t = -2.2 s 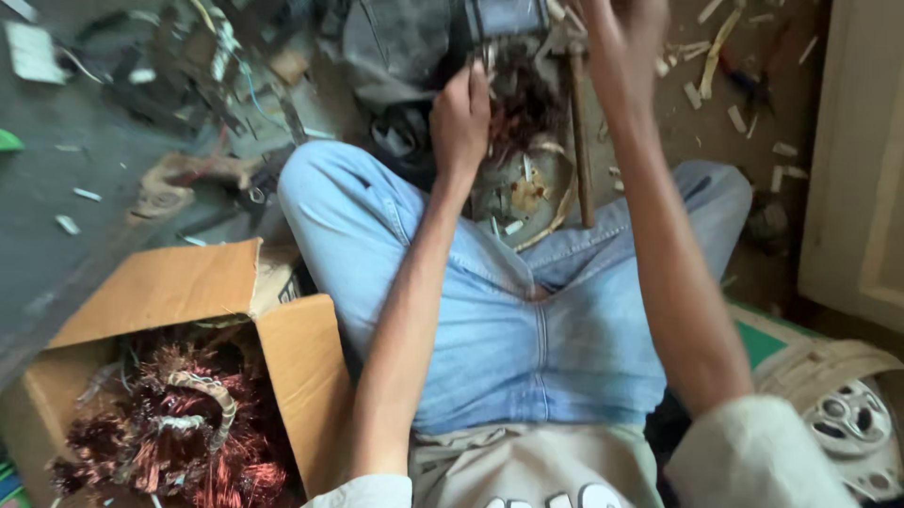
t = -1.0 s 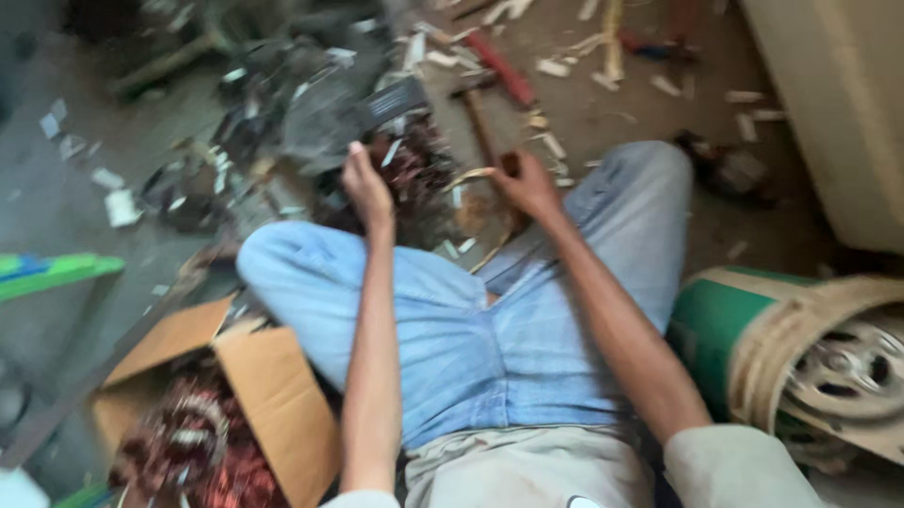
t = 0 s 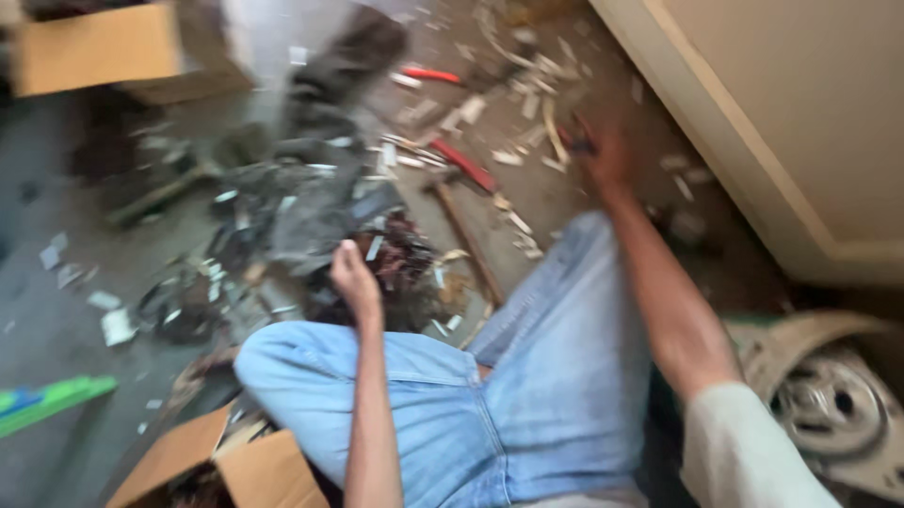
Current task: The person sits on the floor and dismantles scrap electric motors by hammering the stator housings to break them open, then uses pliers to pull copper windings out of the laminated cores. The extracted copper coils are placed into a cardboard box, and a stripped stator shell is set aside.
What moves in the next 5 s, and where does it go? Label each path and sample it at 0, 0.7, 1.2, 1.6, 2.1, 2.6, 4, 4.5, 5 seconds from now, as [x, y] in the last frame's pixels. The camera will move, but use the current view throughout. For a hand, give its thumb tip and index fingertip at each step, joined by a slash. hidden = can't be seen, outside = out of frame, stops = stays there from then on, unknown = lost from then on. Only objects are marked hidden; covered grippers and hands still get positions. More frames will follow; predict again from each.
motor stator with copper windings: [383, 230] [382, 228] [382, 228] [382, 228] [382, 226] [388, 225] [399, 218] [405, 224] [416, 228]
red and blue handled pliers: [581, 138] [490, 310] [475, 388] [429, 329] [398, 275] [390, 269] [429, 270] [425, 274] [440, 282]
left hand: [345, 238]/[357, 244] [430, 295]/[456, 300] [493, 327]/[470, 322] [336, 183]/[353, 178] [382, 187]/[386, 217] [384, 186]/[388, 215] [380, 184]/[387, 204] [389, 187]/[392, 208] [394, 195]/[391, 207]
right hand: [560, 140]/[572, 101] [482, 303]/[478, 294] [462, 400]/[467, 403] [420, 332]/[401, 351] [400, 265]/[373, 293] [394, 271]/[389, 274] [434, 297]/[436, 291] [434, 292]/[427, 289] [448, 311]/[454, 305]

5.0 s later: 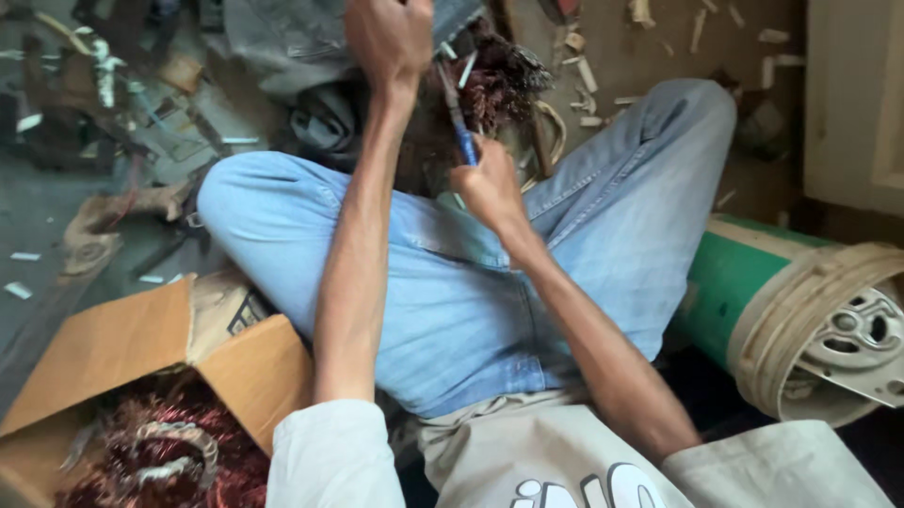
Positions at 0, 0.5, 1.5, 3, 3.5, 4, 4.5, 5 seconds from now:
motor stator with copper windings: [463, 42] [450, 30] [486, 23] [485, 43] [435, 48] [437, 54] outside outside
red and blue handled pliers: [462, 133] [451, 121] [520, 113] [566, 182] [616, 62] [610, 34] stops
wooden-handled hammer: [525, 78] [525, 78] [525, 78] [525, 78] [525, 78] [510, 47] [569, 39] [473, 118]
left hand: outside outside [492, 48]/outside outside/[446, 26] outside/[395, 10] outside/[418, 36] outside outside
right hand: [465, 173]/[474, 166] [444, 174]/[425, 155] [544, 149]/[502, 138] [586, 220]/[515, 181] [583, 66]/[622, 19] [499, 132]/[507, 133] [551, 151]/[526, 193] [508, 181]/[505, 225]

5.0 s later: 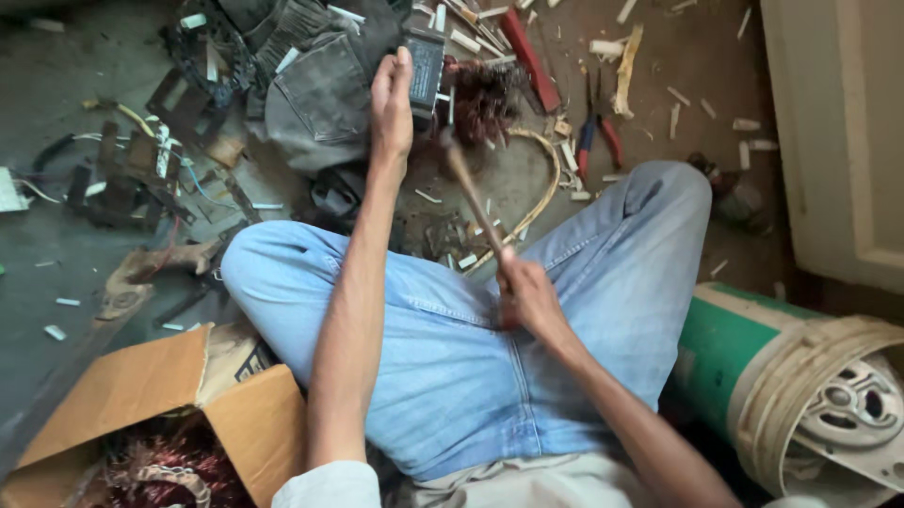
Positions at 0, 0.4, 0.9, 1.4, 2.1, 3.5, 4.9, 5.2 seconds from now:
motor stator with copper windings: [441, 82] [439, 81] [438, 83] [431, 82] [439, 94] [430, 98] [438, 108] [447, 112]
wooden-handled hammer: [472, 195] [472, 193] [476, 197] [597, 190] [533, 137] [650, 166] hidden [604, 115]
left hand: [401, 50]/[406, 80] [392, 38]/[404, 76] [386, 37]/[400, 73] [443, 143]/[413, 143] [418, 54]/[411, 76] [400, 71]/[396, 78] [377, 47]/[405, 74] [384, 51]/[414, 90]
right hand: [507, 248]/[505, 288] [509, 249]/[514, 286] [504, 250]/[505, 286] [566, 234]/[548, 267] [527, 221]/[519, 255] [581, 220]/[554, 265] [554, 217]/[547, 229] [624, 215]/[603, 247]

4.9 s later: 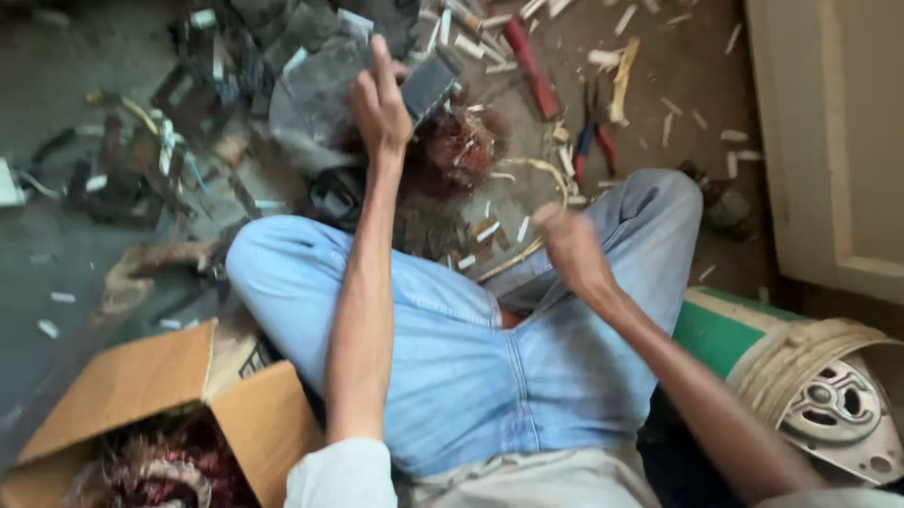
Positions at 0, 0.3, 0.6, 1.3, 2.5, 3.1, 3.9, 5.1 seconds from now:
wooden-handled hammer: hidden [648, 115] [668, 116] [491, 186] [513, 176] [549, 136] [560, 143] [748, 190]
left hand: [384, 49]/[408, 76] [391, 53]/[417, 92] [374, 49]/[412, 87] [365, 46]/[420, 78] [351, 50]/[415, 85] [356, 53]/[408, 84] stops
right hand: [555, 219]/[546, 231] [624, 218]/[602, 249] [633, 212]/[620, 250] [543, 226]/[546, 247] [564, 220]/[556, 253] [560, 231]/[567, 256] [556, 225]/[557, 245] [596, 215]/[577, 236]

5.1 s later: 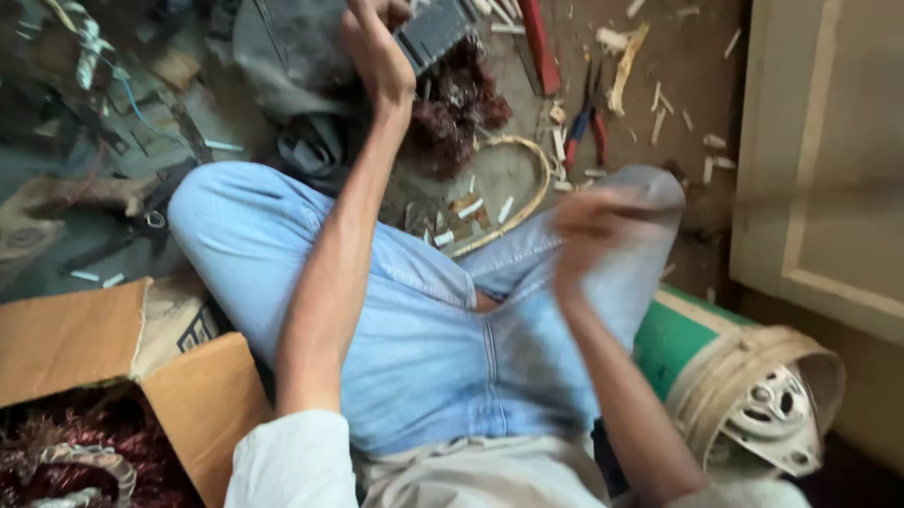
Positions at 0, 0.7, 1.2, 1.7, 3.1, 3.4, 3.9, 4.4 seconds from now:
motor stator with copper windings: [442, 62] [440, 60] [439, 58] [432, 59] stops
wooden-handled hammer: [734, 200] [549, 121] [651, 120] [630, 117] [721, 136] [486, 152] [564, 109] [595, 118]
right hand: [583, 206]/[560, 225] [563, 221]/[547, 241] [593, 226]/[562, 247] [603, 215]/[573, 243] [587, 231]/[553, 232] [498, 208]/[491, 244] [556, 196]/[524, 234] [561, 199]/[526, 236]

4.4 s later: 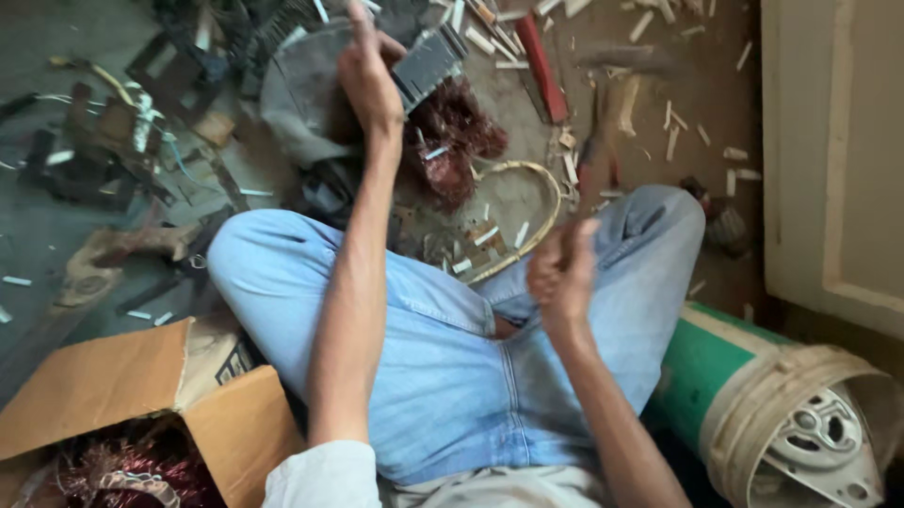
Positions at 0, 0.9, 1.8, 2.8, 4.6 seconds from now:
wooden-handled hammer: [605, 141] [605, 149] [551, 134] [625, 203] [495, 160]
left hand: [351, 15]/[401, 60] [344, 7]/[400, 35] [324, 5]/[394, 29] [321, 3]/[397, 30] outside/[401, 36]
right hand: [576, 222]/[544, 259] [595, 223]/[567, 262] [550, 235]/[546, 263] [544, 225]/[535, 241] [535, 211]/[539, 237]

